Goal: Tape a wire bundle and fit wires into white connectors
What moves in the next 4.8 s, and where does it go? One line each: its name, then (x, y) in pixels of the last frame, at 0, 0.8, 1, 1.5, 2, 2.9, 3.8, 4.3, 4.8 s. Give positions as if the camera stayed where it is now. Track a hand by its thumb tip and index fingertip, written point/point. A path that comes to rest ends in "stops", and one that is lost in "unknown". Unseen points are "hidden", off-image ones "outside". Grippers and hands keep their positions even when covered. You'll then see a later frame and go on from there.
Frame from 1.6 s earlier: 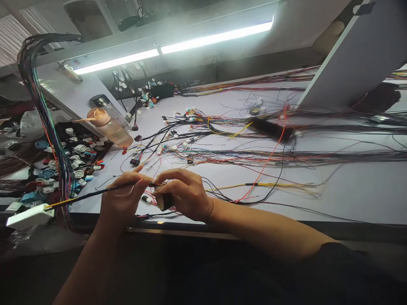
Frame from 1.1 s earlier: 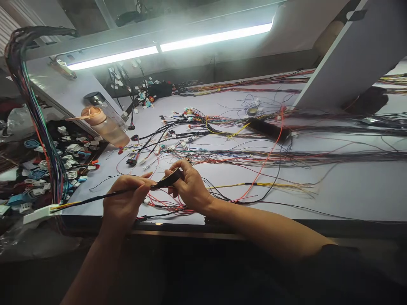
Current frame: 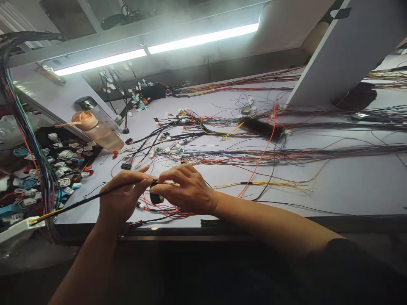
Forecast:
black tape roll: (156, 194) (169, 180) (169, 184) (150, 191) (167, 191) (165, 186) (154, 184) (164, 178) (165, 180)
partly taped wire bundle with white connector: (134, 182) (140, 193) (142, 196) (133, 180) (139, 190) (144, 198) (135, 178) (132, 187) (138, 189)
left hand: (149, 180)/(146, 181) (153, 192)/(151, 191) (154, 192)/(154, 194) (144, 179)/(143, 181) (148, 189)/(148, 190) (157, 195)/(157, 198) (149, 176)/(145, 178) (145, 184)/(143, 186) unknown
right hand: (162, 190)/(152, 189) (164, 175)/(168, 175) (171, 182)/(168, 181) (173, 181)/(167, 177) (164, 180)/(164, 181) (165, 188)/(166, 189) (153, 186)/(146, 187) (159, 174)/(162, 174) (158, 176)/(162, 176)

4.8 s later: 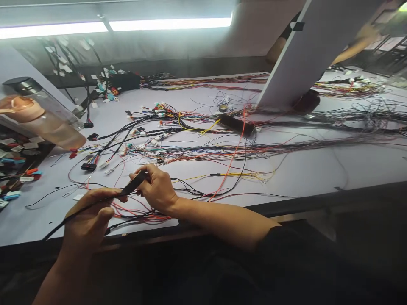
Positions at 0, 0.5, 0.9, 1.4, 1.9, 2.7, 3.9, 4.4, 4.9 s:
black tape roll: (137, 180) (134, 187) (125, 191) (132, 204) (138, 189) (141, 188) (135, 186) (137, 183) (138, 187)
partly taped wire bundle with white connector: (99, 193) (108, 195) (99, 183) (94, 194) (109, 195) (114, 203) (109, 199) (110, 201) (113, 201)
right hand: (126, 177)/(133, 177) (136, 189)/(148, 190) (143, 173)/(138, 169) (121, 193)/(124, 194) (130, 181)/(136, 186) (137, 191)/(144, 191) (122, 180)/(130, 183) (141, 184)/(142, 179) (142, 190)/(144, 190)

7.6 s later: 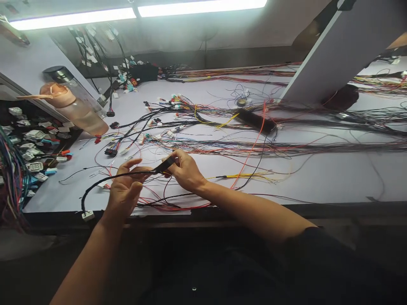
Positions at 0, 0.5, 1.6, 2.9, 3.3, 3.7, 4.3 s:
black tape roll: (165, 164) (161, 170) (169, 165) (156, 190) (171, 170) (165, 173) (156, 174)
partly taped wire bundle with white connector: (137, 173) (138, 175) (140, 173) (136, 169) (142, 176) (141, 182) (137, 169)
left hand: (145, 178)/(143, 166) (154, 177)/(152, 173) (152, 178)/(150, 165) (149, 169)/(139, 168) (152, 183)/(151, 169) (156, 179)/(155, 179) (148, 170)/(148, 171)
right hand: (163, 163)/(167, 163) (163, 173)/(164, 173) (166, 159)/(170, 161) (156, 179)/(154, 183) (167, 161)/(174, 165) (164, 171)/(167, 172) (162, 176)/(165, 172)

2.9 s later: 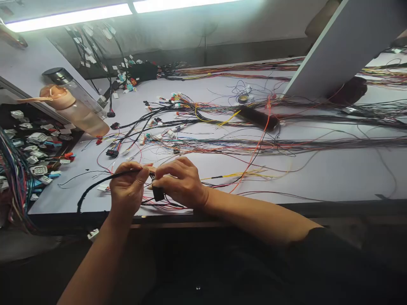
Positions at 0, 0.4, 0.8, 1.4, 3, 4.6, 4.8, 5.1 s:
black tape roll: (158, 191) (172, 170) (166, 173) (157, 174) hidden (160, 183) (166, 191) (178, 178)
partly taped wire bundle with white connector: (137, 170) (143, 177) (142, 183) (138, 170) (142, 181) (144, 174) (148, 181) (148, 185)
left hand: (150, 169)/(140, 169) (153, 183)/(152, 170) (157, 179)/(156, 180) (149, 170)/(149, 172) (144, 183)/(146, 176) (154, 173)/(152, 174) (158, 178)/(156, 179) (156, 182)/(155, 183)
right hand: (157, 180)/(156, 184) (167, 162)/(174, 165) (166, 171)/(168, 172) (163, 177)/(166, 172) unknown

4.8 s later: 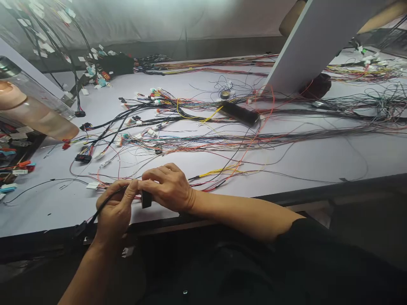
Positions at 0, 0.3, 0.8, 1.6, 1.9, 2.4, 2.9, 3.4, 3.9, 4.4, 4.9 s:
black tape roll: (146, 197) (160, 182) (148, 178) (147, 188) (146, 190) (161, 175) (152, 172) (150, 188) (162, 177) (157, 174) (152, 178)
partly taped wire bundle with white connector: (124, 188) (125, 193) (121, 194) (131, 181) (124, 181) (129, 186) (128, 186) (130, 180) (130, 183) (133, 187) (134, 183)
left hand: (136, 184)/(134, 185) (134, 188)/(134, 190) (139, 193)/(136, 193) (144, 182)/(140, 179) (139, 177)/(133, 178) (140, 189)/(135, 176) (145, 184)/(142, 177) (146, 180)/(145, 178) (142, 180)/(138, 179) (151, 186)/(149, 184) (150, 183)/(151, 181)
right hand: (142, 189)/(138, 186) (153, 176)/(156, 176) (152, 175)/(155, 171) (160, 181)/(162, 175) (150, 190)/(147, 177) (159, 172)/(157, 173) (163, 177)/(160, 173) (154, 183)/(155, 176) (160, 172)/(162, 172) (159, 176)/(161, 178) (162, 185)/(160, 175)

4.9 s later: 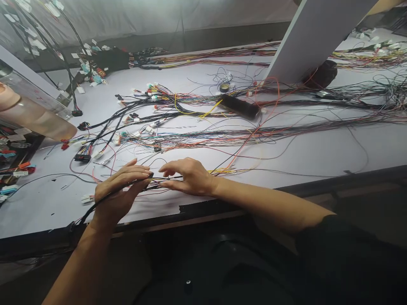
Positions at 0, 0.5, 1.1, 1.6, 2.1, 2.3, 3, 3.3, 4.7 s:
black tape roll: (150, 176) (152, 188) (165, 168) (157, 173) (157, 173) (155, 178) (152, 171) (154, 167) (166, 162)
partly taped wire bundle with white connector: (132, 182) (134, 173) (132, 182) (135, 179) (136, 175) (139, 174) (136, 164) (137, 158) (141, 165)
left hand: (149, 182)/(150, 180) (151, 174)/(147, 173) (146, 179)/(143, 179) (150, 178)/(152, 178) (152, 171)/(157, 168) (154, 169)/(157, 170) (150, 161)/(151, 163) (157, 156)/(157, 157) (156, 166)/(155, 167)
right hand: (161, 183)/(159, 173) (155, 185)/(153, 176) (167, 164)/(170, 165) (162, 170)/(160, 169) (158, 181)/(162, 173) (157, 182)/(163, 177) (156, 176)/(157, 178) (158, 173)/(159, 177) (175, 171)/(164, 153)

